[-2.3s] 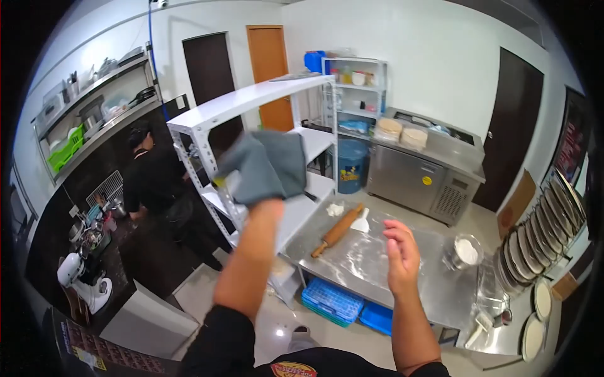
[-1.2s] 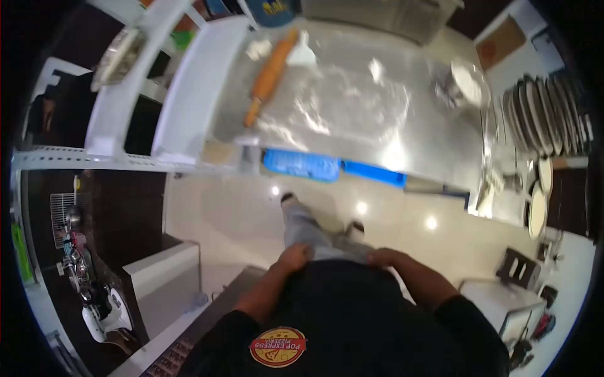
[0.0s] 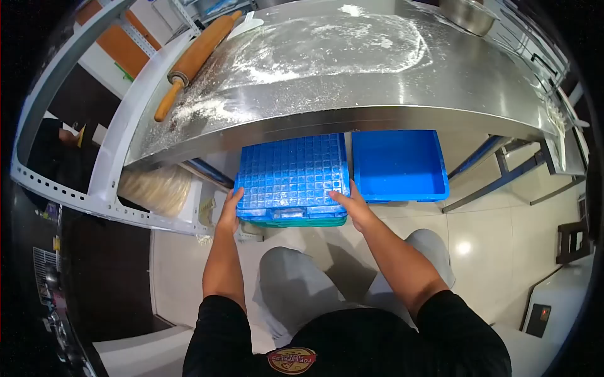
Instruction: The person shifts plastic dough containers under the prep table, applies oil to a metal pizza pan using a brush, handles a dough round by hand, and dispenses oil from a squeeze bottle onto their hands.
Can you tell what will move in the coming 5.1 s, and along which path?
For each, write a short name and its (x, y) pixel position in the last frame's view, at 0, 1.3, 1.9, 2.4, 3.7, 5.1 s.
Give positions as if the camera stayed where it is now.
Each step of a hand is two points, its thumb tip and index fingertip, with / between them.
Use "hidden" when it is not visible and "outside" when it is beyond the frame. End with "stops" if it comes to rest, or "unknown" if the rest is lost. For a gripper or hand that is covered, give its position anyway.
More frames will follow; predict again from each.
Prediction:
blue gridded container lid: (292, 175) (423, 160) (432, 153) (417, 158) (424, 153) (428, 154)
green plastic dough tray: (294, 221) (407, 196) (411, 188) (404, 196) (390, 199) (392, 195)
blue plastic dough tray: (399, 167) (399, 167) (399, 167) (405, 202) (398, 200) (390, 201)
left hand: (241, 188)/(243, 186) (365, 159)/(362, 158) (363, 153)/(357, 152) (349, 151)/(358, 155) (324, 175)/(332, 169) (324, 178)/(329, 171)
right hand: (331, 191)/(343, 180) (455, 170)/(447, 163) (463, 152)/(458, 145) (456, 162)/(445, 161) (432, 154)/(422, 153) (442, 158)/(427, 160)

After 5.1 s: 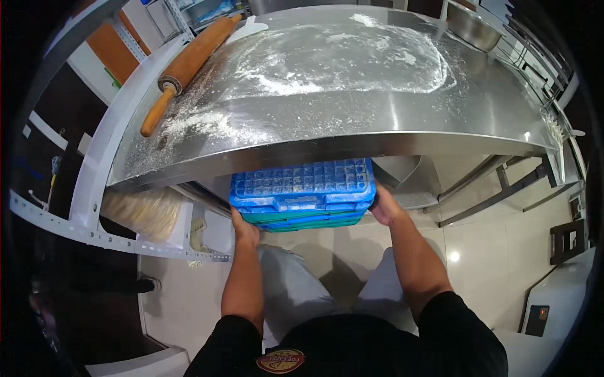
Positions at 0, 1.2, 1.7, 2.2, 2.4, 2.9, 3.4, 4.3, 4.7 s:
blue gridded container lid: (302, 186) (297, 188) (385, 172) (323, 183) (305, 187) (297, 189) (294, 188) (287, 194) (287, 194)
green plastic dough tray: (304, 219) (319, 221) (319, 221) (319, 221) (319, 221) (319, 221) (319, 221) (319, 221) hidden
blue plastic dough tray: (304, 224) (318, 226) (318, 226) (318, 226) (318, 226) (318, 226) (318, 226) (318, 226) hidden
left hand: (232, 201)/(244, 192) (230, 181)/(229, 177) (265, 129)/(259, 117) (251, 186)/(238, 170) (241, 203)/(230, 190) (231, 209)/(215, 195) (232, 209)/(219, 194) (313, 244)/(315, 244) (352, 262)/(370, 260)
right hand: (372, 176)/(358, 177) (358, 178)/(360, 166) (416, 165)/(413, 160) (379, 175)/(382, 164) (358, 180)/(363, 168) (352, 187)/(359, 166) (364, 176)/(359, 168) (379, 224)/(378, 231) (393, 201)/(395, 198)

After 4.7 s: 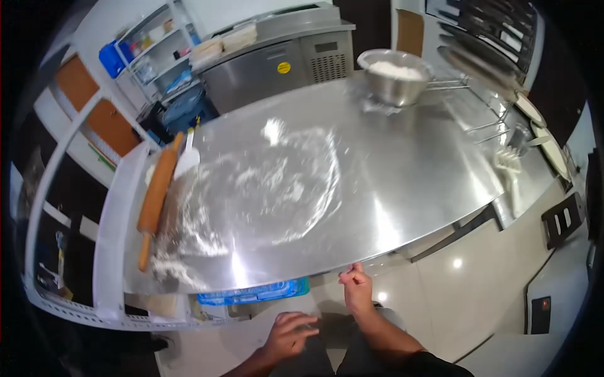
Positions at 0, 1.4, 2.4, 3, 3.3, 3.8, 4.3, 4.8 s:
left hand: (305, 332)/(316, 331) (530, 184)/(530, 148) (458, 177)/(457, 156) (475, 243)/(477, 229) (326, 258)/(328, 246) (258, 277)/(266, 265) (95, 243)/(79, 192) (71, 200)/(73, 153)
right hand: (340, 277)/(340, 276) (526, 155)/(491, 133) (547, 210)/(529, 204) (474, 177)/(464, 159) (388, 196)/(384, 160) (350, 258)/(330, 224) (176, 146)/(143, 188) (144, 127)/(108, 186)

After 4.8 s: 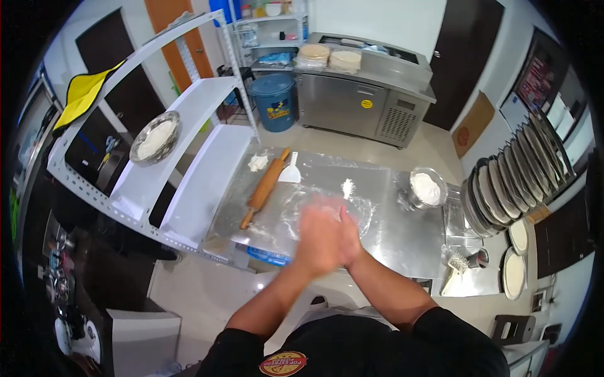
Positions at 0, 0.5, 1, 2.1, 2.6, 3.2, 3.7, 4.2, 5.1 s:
round metal pizza pan: (474, 213) (474, 213) (473, 224) (473, 232) (418, 258) (424, 255) (410, 261) stops
flat dough round: hidden hidden hidden (479, 231) (418, 258) (424, 254) (411, 260) (420, 242) (269, 199)
left hand: (327, 234)/(328, 214) (450, 254)/(455, 242) (474, 220)/(473, 220) (457, 230)/(453, 225) (373, 288)/(367, 278) (405, 245)/(415, 238) (407, 235)/(406, 226) (414, 212)/(411, 213) (221, 189)/(226, 176)
right hand: (346, 206)/(311, 214) (460, 256)/(438, 249) (502, 301)/(494, 297) (490, 254)/(489, 257) (450, 275)/(447, 275) (463, 267)/(461, 259) (424, 281)/(426, 280) (452, 256)/(444, 255) (316, 180)/(303, 175)

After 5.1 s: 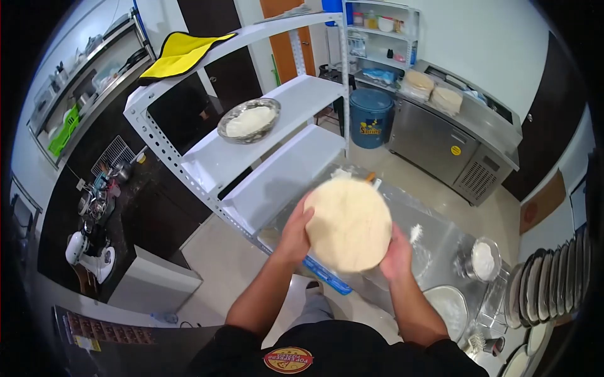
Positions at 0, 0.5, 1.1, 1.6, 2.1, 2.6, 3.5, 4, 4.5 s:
flat dough round: (347, 224) (310, 102) (304, 95) stops
small metal oil cup: (494, 346) (494, 346) (494, 346) (494, 346) (494, 346) (494, 346) (481, 343) (433, 331) (412, 313)
red-tipped basting brush: (499, 352) (499, 352) (499, 352) (499, 352) (499, 352) (499, 352) (498, 348) (454, 332) (443, 318)
left hand: (308, 202)/(316, 189) (287, 185)/(299, 183) (338, 189)/(346, 179) (412, 302)/(429, 299) (446, 350)/(461, 344) (490, 323)/(495, 318) (486, 361)/(498, 341) (447, 344)/(456, 324) (424, 326)/(426, 303)
right hand: (398, 224)/(387, 214) (334, 94)/(342, 93) (355, 179)/(339, 175) (440, 294)/(434, 272) (465, 363)/(462, 347) (504, 349)/(502, 339) (496, 357)/(492, 359) (465, 336)/(466, 332) (458, 322)/(456, 319)

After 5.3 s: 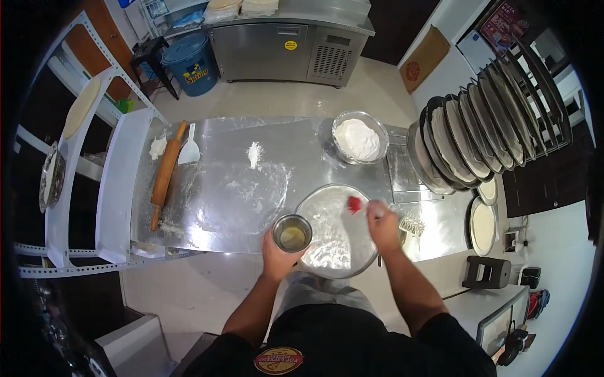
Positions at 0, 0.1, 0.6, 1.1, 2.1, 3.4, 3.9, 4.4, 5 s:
small metal oil cup: (293, 234) (291, 241) (298, 254) (298, 246) (303, 245) (312, 246) stops
red-tipped basting brush: (364, 207) (373, 212) (336, 232) (360, 199) (336, 238) (372, 205) (348, 216) (385, 240) (352, 255)
left hand: (306, 246)/(282, 225) (302, 252)/(280, 228) (311, 264)/(296, 242) (310, 256)/(295, 236) (312, 257)/(299, 235) (321, 259)/(309, 237) (324, 256)/(313, 235) (324, 255)/(313, 236) (323, 256)/(310, 232)
right hand: (369, 212)/(368, 209) (372, 216)/(372, 213) (353, 228)/(352, 227) (361, 209)/(361, 209) (348, 232)/(346, 226) (373, 212)/(371, 208) (367, 215)/(362, 213) (385, 239)/(385, 238) (367, 249)/(365, 249)

